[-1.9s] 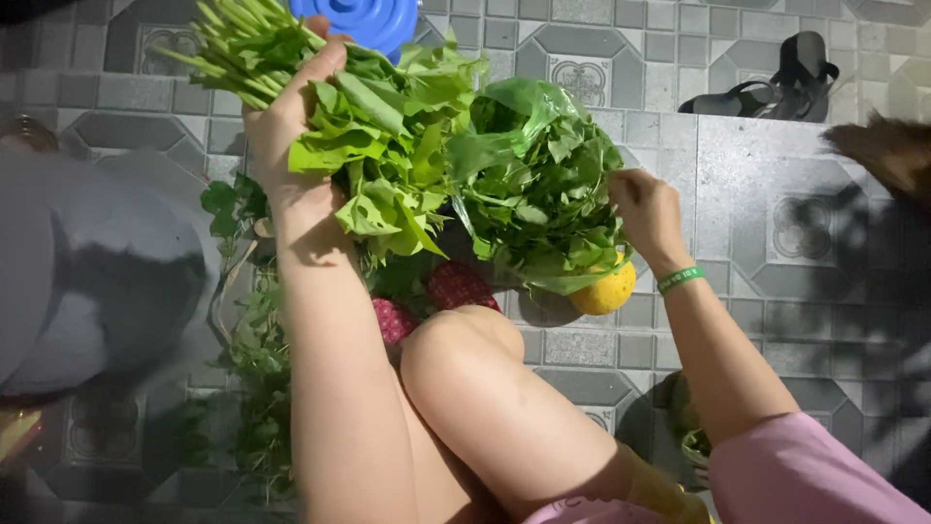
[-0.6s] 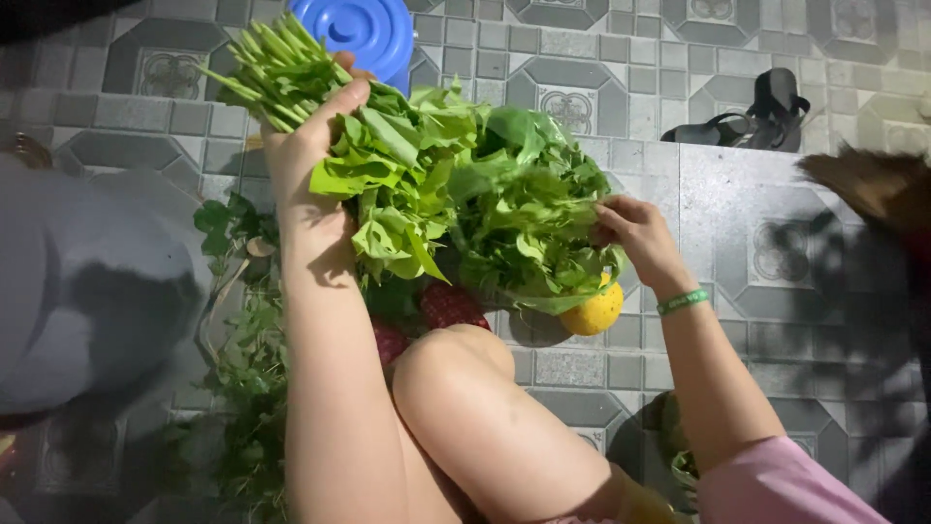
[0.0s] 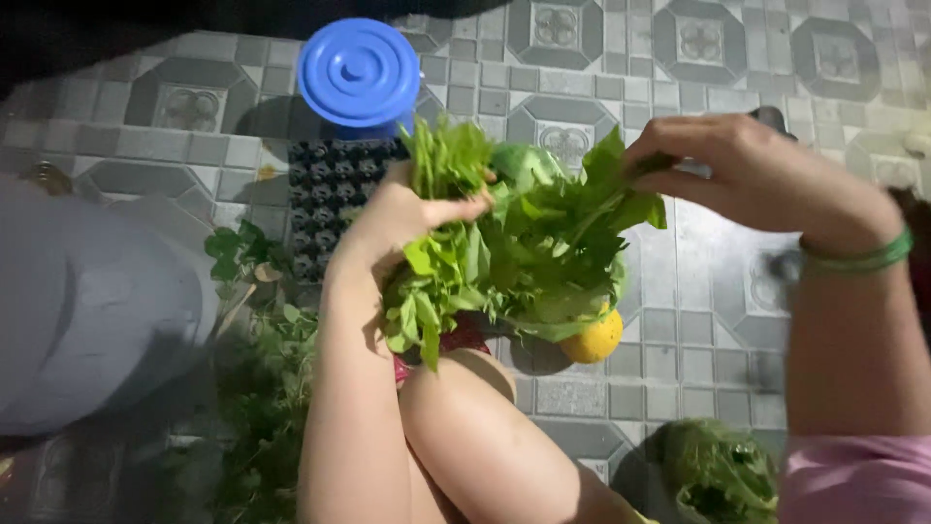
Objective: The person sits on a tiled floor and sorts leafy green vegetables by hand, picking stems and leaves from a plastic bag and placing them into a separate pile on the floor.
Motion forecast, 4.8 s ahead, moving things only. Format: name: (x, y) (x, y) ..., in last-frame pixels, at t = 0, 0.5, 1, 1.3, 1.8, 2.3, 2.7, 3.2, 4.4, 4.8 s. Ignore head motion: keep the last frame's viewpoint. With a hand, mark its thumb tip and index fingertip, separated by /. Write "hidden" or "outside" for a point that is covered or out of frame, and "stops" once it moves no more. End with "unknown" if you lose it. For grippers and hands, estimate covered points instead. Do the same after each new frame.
large bunch of leafy green stems: (448, 233) (476, 220) (461, 198) (462, 209) (447, 214) (459, 215) (468, 221) (461, 208) (370, 161) (364, 164)
left hand: (488, 207)/(489, 179) (485, 193)/(433, 159) (503, 148)/(475, 137) (491, 170)/(488, 138) (471, 173)/(457, 152) (494, 156)/(466, 133) (506, 179)/(503, 124) (477, 155)/(464, 124) (352, 102)/(323, 85) (356, 107)/(326, 88)
right hand: (639, 186)/(616, 172) (538, 131)/(525, 89) (478, 156)/(497, 82) (514, 145)/(502, 113) (559, 116)/(545, 102) (518, 128)/(507, 115) (536, 74)/(451, 24) (420, 147)/(459, 22) (535, 297)/(532, 268) (565, 245)/(568, 219)

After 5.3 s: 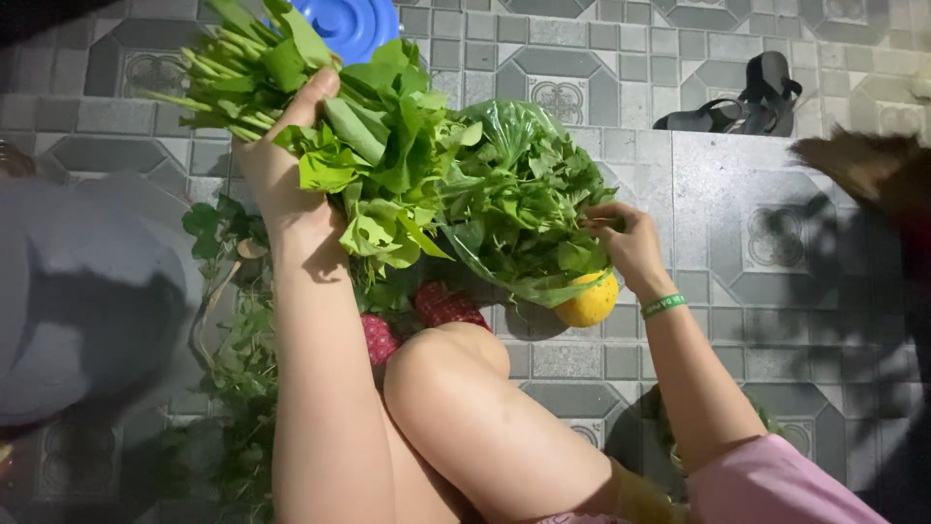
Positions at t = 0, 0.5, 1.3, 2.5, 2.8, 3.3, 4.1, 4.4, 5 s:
large bunch of leafy green stems: (342, 134) (346, 132) (350, 140) (477, 232) (453, 241) (443, 242) (445, 246) (454, 241) (457, 213)
left hand: (331, 79)/(306, 65) (337, 74)/(286, 49) (340, 84)/(308, 68) (517, 213)/(514, 150) (456, 144)/(498, 169) (477, 251)/(499, 162) (477, 245)/(506, 182) (485, 250)/(472, 164) (489, 207)/(487, 148)
right hand: (592, 228)/(585, 213) (560, 241)/(574, 224) (594, 206)/(596, 199) (544, 148)/(538, 136) (583, 42)/(562, 5) (567, 140)/(534, 128) (720, 84)/(714, 50) (543, 126)/(516, 99) (530, 147)/(528, 155)

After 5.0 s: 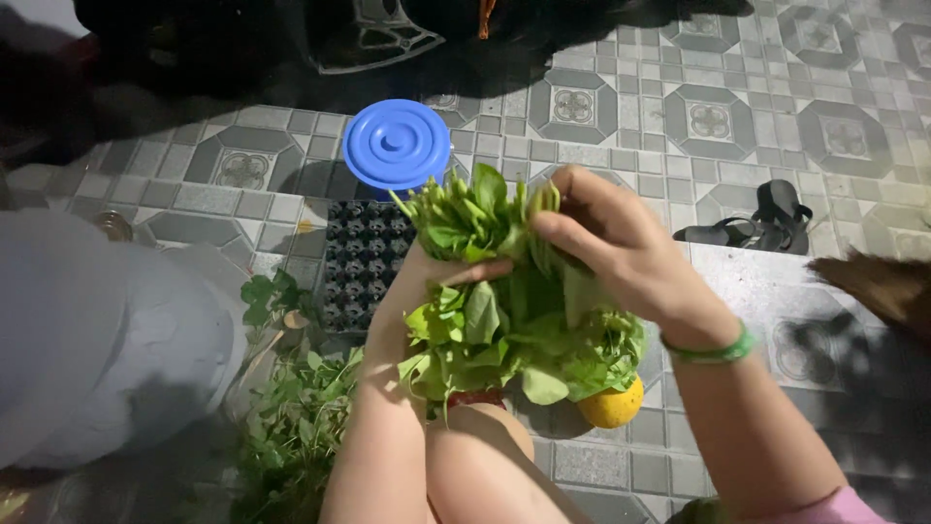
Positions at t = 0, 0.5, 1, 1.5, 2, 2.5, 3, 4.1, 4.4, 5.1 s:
large bunch of leafy green stems: (477, 279) (484, 258) (484, 250) (485, 248) (404, 206) (414, 208) (485, 255) (454, 221) (460, 218) (464, 223)
left hand: (506, 275)/(507, 228) (513, 217)/(506, 168) (507, 191)/(460, 184) (510, 210)/(479, 173) (385, 167)/(391, 172) (410, 171)/(395, 155) (520, 251)/(496, 224) (464, 194)/(444, 171) (475, 191)/(445, 166) (488, 196)/(429, 179)
right hand: (538, 222)/(537, 228) (493, 177)/(521, 170) (477, 280)/(482, 219) (489, 271)/(521, 249) (584, 272)/(581, 259) (549, 282)/(557, 277) (590, 252)/(588, 226) (560, 261)/(556, 262) (537, 299)/(543, 279) (538, 286)/(545, 286)

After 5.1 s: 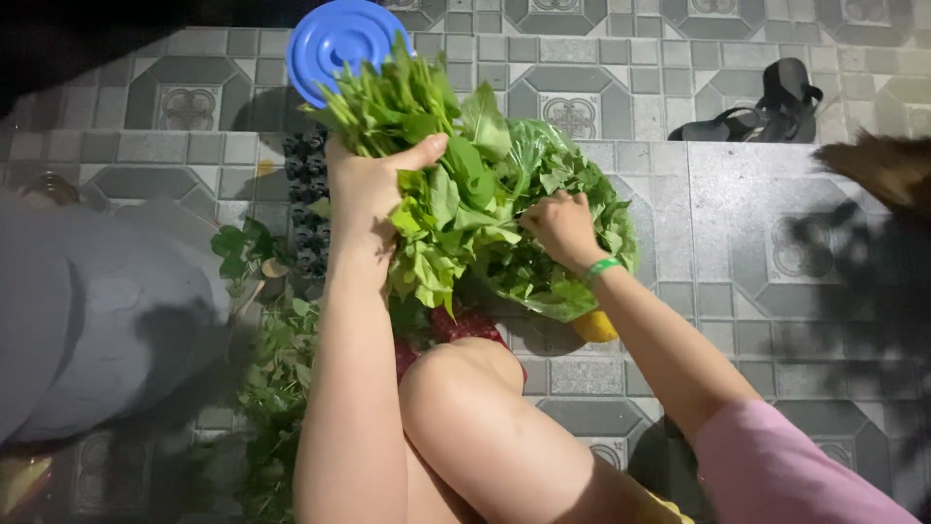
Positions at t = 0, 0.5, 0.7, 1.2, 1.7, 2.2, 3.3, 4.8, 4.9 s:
large bunch of leafy green stems: (422, 167) (429, 197) (438, 205) (467, 237) (470, 247) (489, 258) (625, 344) (664, 287) (662, 288)
left hand: (445, 132)/(375, 117) (472, 176)/(417, 128) (478, 187)/(431, 142) (489, 187)/(486, 117) (474, 184)/(472, 118) (504, 204)/(504, 149) (666, 285)/(594, 292) (586, 187)/(579, 175) (588, 179)/(581, 168)
right hand: (523, 225)/(531, 224) (555, 194)/(555, 194) (566, 172)/(557, 171) (516, 96)/(501, 82) (474, 128)/(460, 87) (478, 282)/(519, 153) (599, 344)/(596, 315) (613, 283)/(667, 266) (614, 287)/(665, 266)

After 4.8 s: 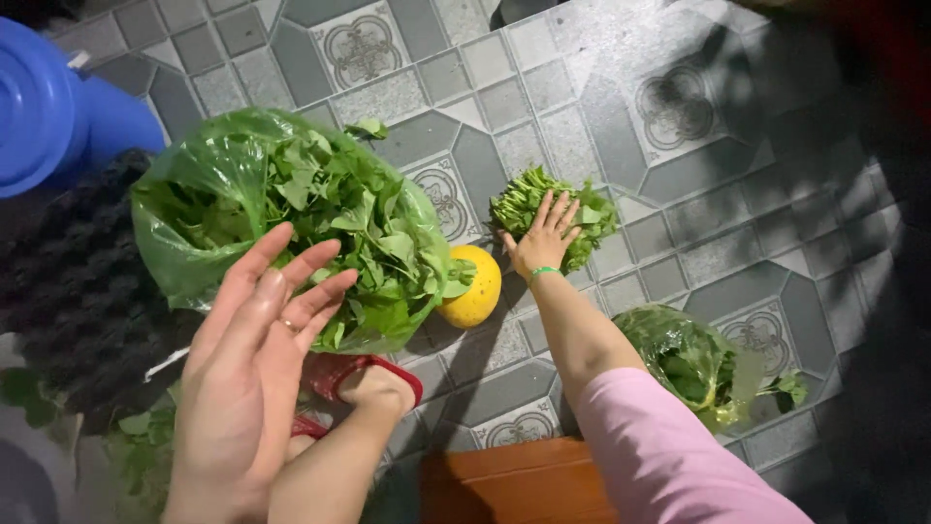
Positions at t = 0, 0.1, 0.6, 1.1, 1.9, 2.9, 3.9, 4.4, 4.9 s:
large bunch of leafy green stems: (553, 218) (553, 218) (551, 218) (502, 302) stops
small bunch of leafy green sprigs: hidden hidden hidden hidden hidden hidden (292, 207) (182, 278) (88, 296)
left hand: (270, 278)/(289, 229) (265, 266)/(287, 219) outside/(44, 147) outside outside outside outside (153, 333)/(105, 267) (56, 342)/(82, 305)
right hand: (501, 230)/(551, 192) (504, 233)/(550, 191) (504, 233)/(550, 192) (491, 209)/(503, 188) (353, 256)/(306, 261) (342, 258)/(323, 243) (349, 207)/(332, 191) (265, 250)/(224, 234) (331, 259)/(312, 229)

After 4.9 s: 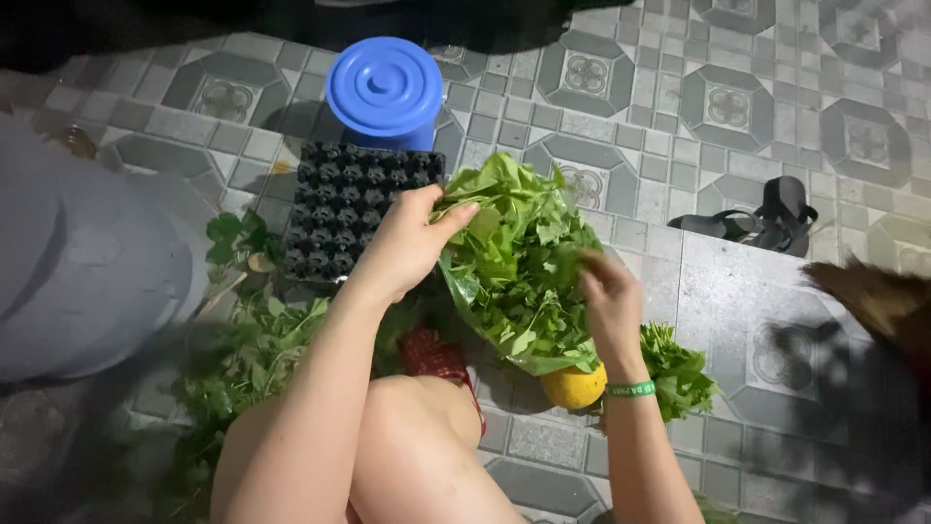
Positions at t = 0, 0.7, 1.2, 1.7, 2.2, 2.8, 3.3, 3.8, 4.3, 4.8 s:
small bunch of leafy green sprigs: (495, 201) (528, 226) (543, 248) (544, 264) (542, 272) (493, 236) (498, 230) (397, 197) (431, 222) (448, 229)
left hand: (472, 210)/(472, 204) (511, 221)/(483, 180) (495, 190)/(455, 175) (527, 200)/(515, 183) (563, 252)/(558, 226) (500, 175)/(502, 182) (493, 180)/(490, 181) (353, 122)/(359, 111) (433, 139)/(429, 138) (475, 165)/(478, 170)
right hand: (579, 268)/(577, 247) (562, 252)/(578, 229) (604, 252)/(607, 246) (619, 233)/(621, 223) (583, 206)/(583, 203) (565, 243)/(553, 237) (488, 253)/(492, 249) (557, 314)/(556, 303) (570, 286)/(568, 276) (615, 237)/(609, 228)

